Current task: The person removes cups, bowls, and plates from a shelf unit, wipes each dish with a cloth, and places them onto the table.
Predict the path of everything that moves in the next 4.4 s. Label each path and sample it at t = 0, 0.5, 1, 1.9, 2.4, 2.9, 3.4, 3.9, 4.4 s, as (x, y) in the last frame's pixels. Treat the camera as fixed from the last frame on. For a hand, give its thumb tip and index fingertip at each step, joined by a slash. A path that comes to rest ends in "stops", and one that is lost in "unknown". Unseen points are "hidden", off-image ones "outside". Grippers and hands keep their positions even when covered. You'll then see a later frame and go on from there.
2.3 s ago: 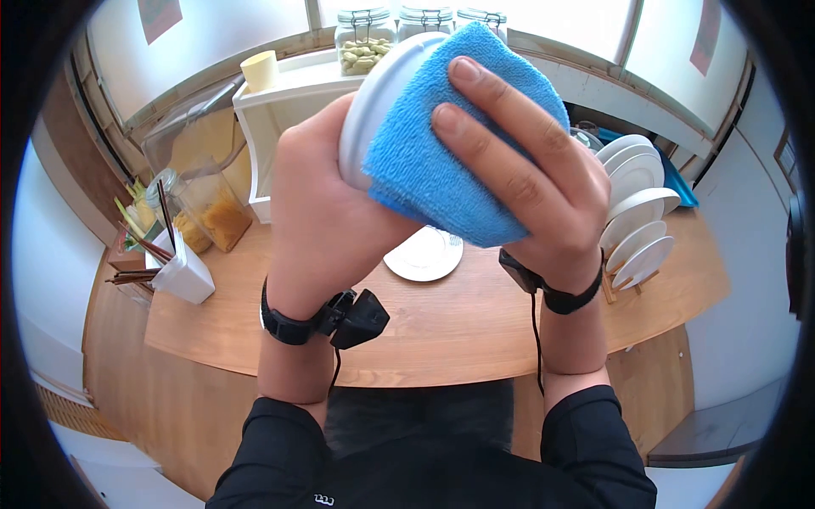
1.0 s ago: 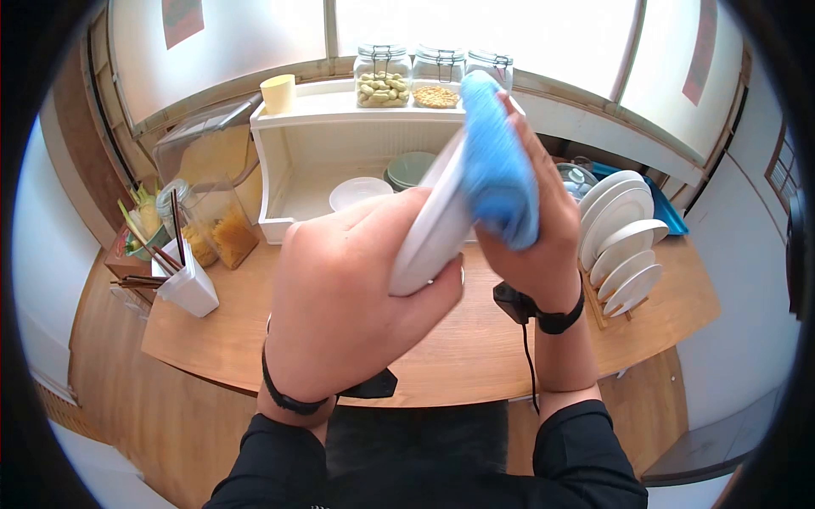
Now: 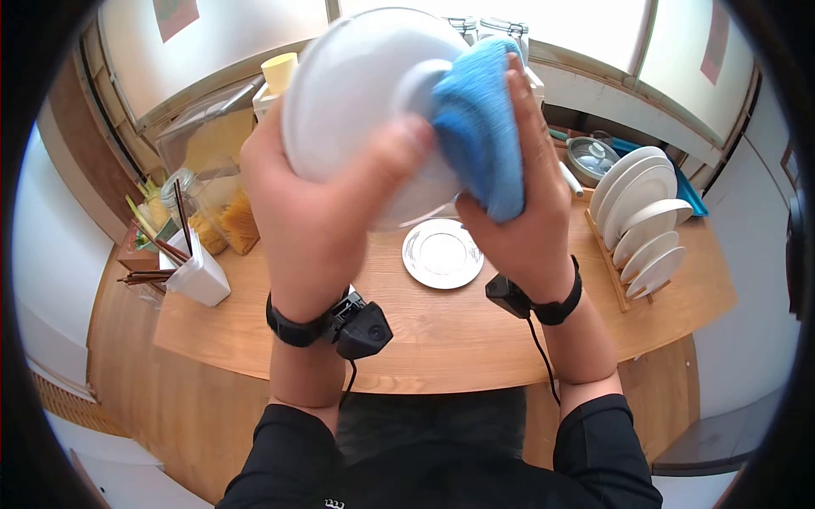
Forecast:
shallow white bowl: (382, 117) (405, 172) (510, 293) (372, 109) (382, 117) (311, 139) (331, 137) (493, 152) (437, 142)
blue cloth: (481, 127) (525, 171) (540, 190) (469, 154) (431, 250) (441, 217) (463, 189) (565, 140) (495, 161)
left hand: (440, 142)/(385, 83) (322, 128)/(372, 93) (457, 278)/(515, 159) (235, 128)/(363, 31) (220, 140)/(415, 74) (190, 160)/(349, 53) (190, 165)/(334, 45) (525, 240)/(505, 75) (412, 190)/(457, 75)
right hand: (467, 168)/(502, 68) (492, 207)/(520, 127) (526, 258)/(502, 171) (455, 192)/(479, 110) (443, 291)/(428, 276) (449, 265)/(425, 224) (458, 230)/(447, 180) (543, 187)/(521, 130) (481, 199)/(488, 115)

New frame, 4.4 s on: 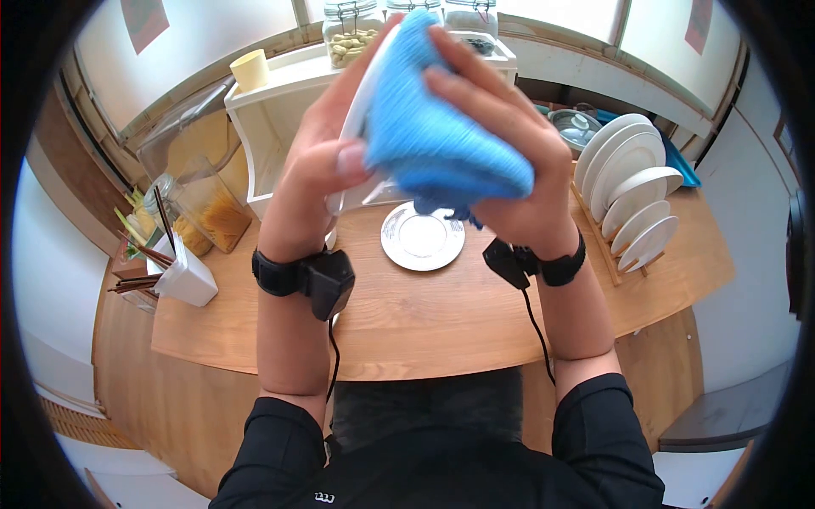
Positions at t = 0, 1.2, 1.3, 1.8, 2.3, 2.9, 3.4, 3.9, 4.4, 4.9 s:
shallow white bowl: (367, 115) (348, 103) (343, 105) (402, 151) (334, 107) (422, 73) (386, 137) (368, 166) (336, 225) (291, 249)
blue cloth: (436, 127) (361, 226) (372, 214) (474, 107) (411, 153) (398, 181) (373, 245) (419, 195) (390, 160) (416, 236)
left hand: (322, 163)/(396, 47) (256, 66)/(412, 61) (246, 74)/(377, 48) (308, 87)/(385, 79) (232, 84)/(323, 50) (412, 138)/(406, 46) (397, 95)/(416, 91) (352, 126)/(361, 87) (231, 189)/(216, 136) (155, 358)/(162, 196)
right hand: (429, 170)/(418, 79) (397, 266)/(350, 235) (397, 251)/(356, 219) (491, 144)/(463, 55) (413, 186)/(397, 125) (404, 227)/(369, 175) (405, 275)/(354, 250) (429, 222)/(391, 144) (425, 214)/(379, 147) (477, 288)/(411, 244)

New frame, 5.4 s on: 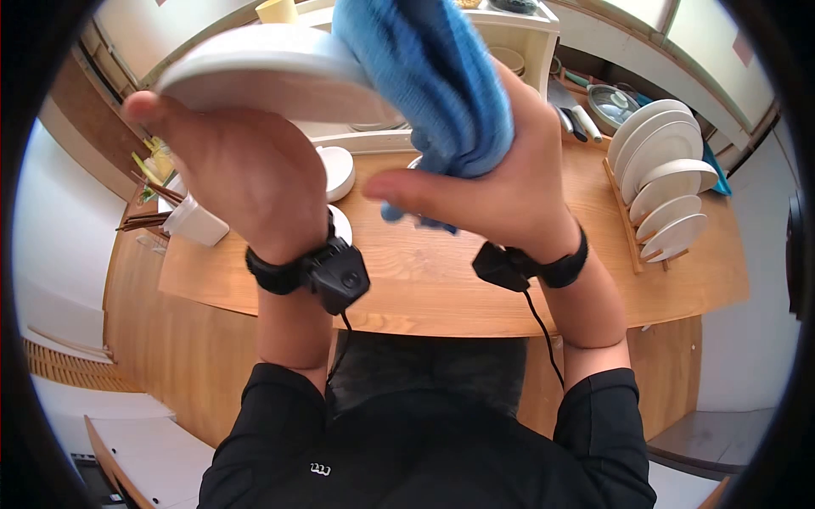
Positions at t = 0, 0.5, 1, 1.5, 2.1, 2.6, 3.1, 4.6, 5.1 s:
shallow white bowl: (278, 76) (310, 177) (288, 247) (307, 249) (322, 240) (282, 234) stops
blue cloth: (436, 89) (436, 108) (492, 151) (496, 157) (518, 158) (562, 150) (572, 139) (551, 27) (602, 30)
small plate with striped rim: (441, 187) (441, 187) (441, 187) (441, 187) (441, 187) (441, 187) (441, 187) (431, 103) (482, 20)
shallow white dish: (331, 229) (331, 229) (331, 229) (331, 229) (354, 247) (340, 232) (340, 232) hidden hidden
left hand: (144, 135)/(185, 72) (284, 207)/(257, 177) (257, 251)/(253, 228) (271, 242)/(272, 233) (353, 276)/(310, 210) (344, 255)/(290, 195) (477, 230)/(475, 155) (433, 114)/(416, 89) outside
right hand: (381, 186)/(405, 66) (411, 147)/(402, 69) (466, 131)/(445, 63) (459, 119)/(439, 55) (498, 100)/(485, 64) (565, 82)/(550, 51) (563, 67)/(568, 32) (548, 49)/outside (569, 15)/outside

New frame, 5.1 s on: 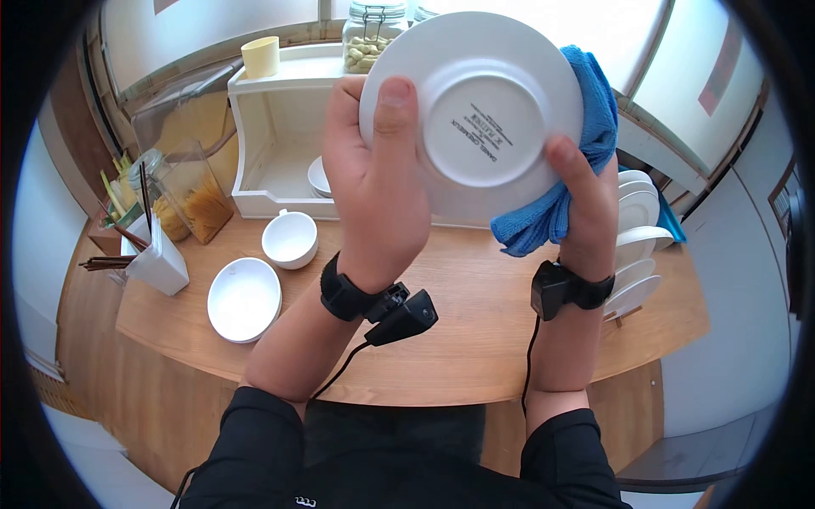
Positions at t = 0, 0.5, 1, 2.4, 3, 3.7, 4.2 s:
blue cloth: (586, 140) (640, 150) (679, 215) (360, 260) (377, 213) (607, 150) (441, 155)
small plate with striped rim: (471, 121) (522, 100) (557, 115) (361, 134) (376, 130) (417, 89) (373, 121)
left hand: (393, 85)/(404, 80) (428, 132)/(417, 4) (370, 64)/outside (289, 67)/(384, 13) (322, 75)/(395, 41) (437, 89)/(399, 58) (335, 77)/(429, 58)
right hand: (560, 131)/(541, 95) (599, 134)/(595, 102) (609, 182)/(644, 127) (415, 283)/(372, 224) (419, 240)/(382, 170) (541, 154)/(604, 122) (461, 191)/(435, 119)

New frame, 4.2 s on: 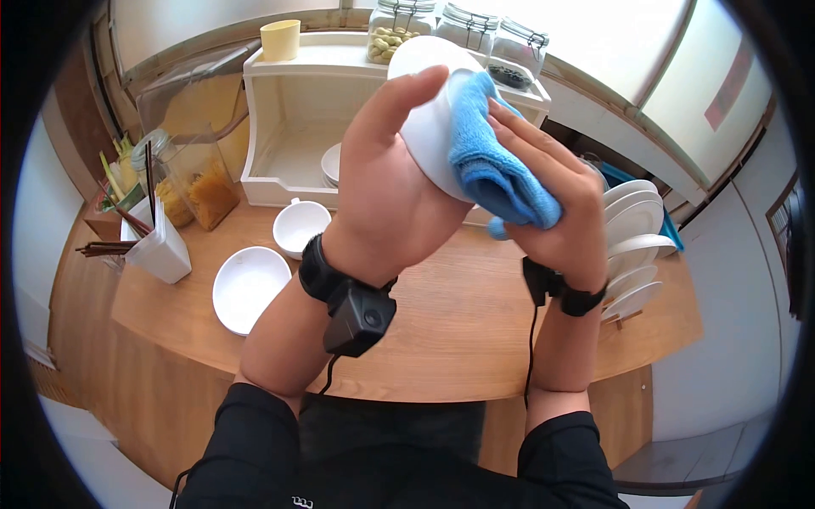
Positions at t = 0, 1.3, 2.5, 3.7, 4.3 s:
blue cloth: (494, 155) (469, 192) (575, 143) (566, 141) (448, 263)
small plate with striped rim: (443, 115) (458, 104) (473, 108) (481, 120) (498, 79)
left hand: (405, 62)/(497, 59) (432, 106)/(424, 74) (520, 144)/(473, 87) (422, 101)/(445, 71) (483, 68)/(467, 58)
right hand: (507, 192)/(495, 120) (469, 227)/(474, 134) (532, 182)/(536, 149) (533, 194)/(537, 140) (467, 255)/(441, 192)

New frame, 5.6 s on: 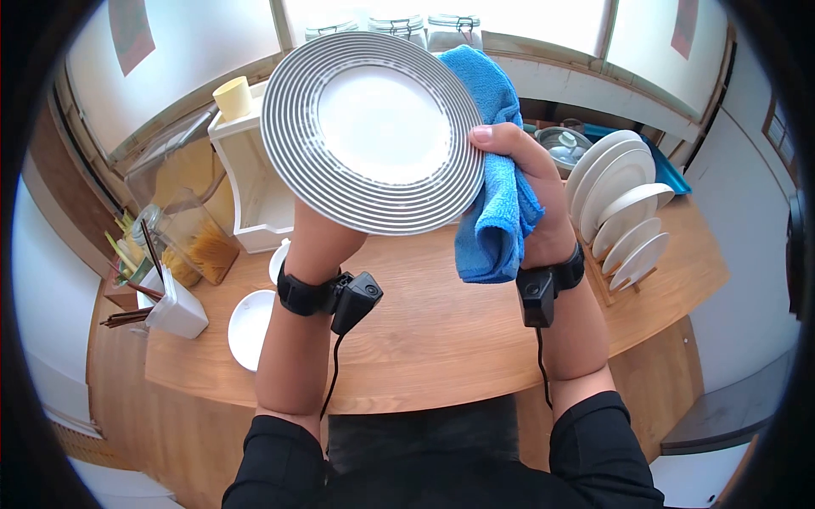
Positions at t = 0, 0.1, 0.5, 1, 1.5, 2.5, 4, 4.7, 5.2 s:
blue cloth: (494, 172) (490, 173) (481, 150) (471, 130) (401, 165) (383, 161) (428, 180) (430, 170) (414, 151)
small plate with striped rim: (374, 134) (371, 126) (388, 135) (391, 140) (385, 128) (354, 149) (390, 116) (371, 147) (356, 135)
left hand: (385, 178)/(350, 125) (381, 180)/(362, 140) (410, 170)/(382, 116) (439, 166)/(417, 116) (326, 113)/(424, 94) (276, 105)/(360, 98) (406, 122)/(413, 104) (416, 201)/(340, 63) (249, 97)/(355, 72)
right hand: (481, 125)/(451, 130) (478, 123)/(449, 131) (472, 117)/(456, 122) (462, 142)/(459, 81) (405, 197)/(396, 110) (410, 170)/(354, 157) (418, 166)/(402, 117) (392, 249)/(388, 188) (418, 174)/(391, 146)

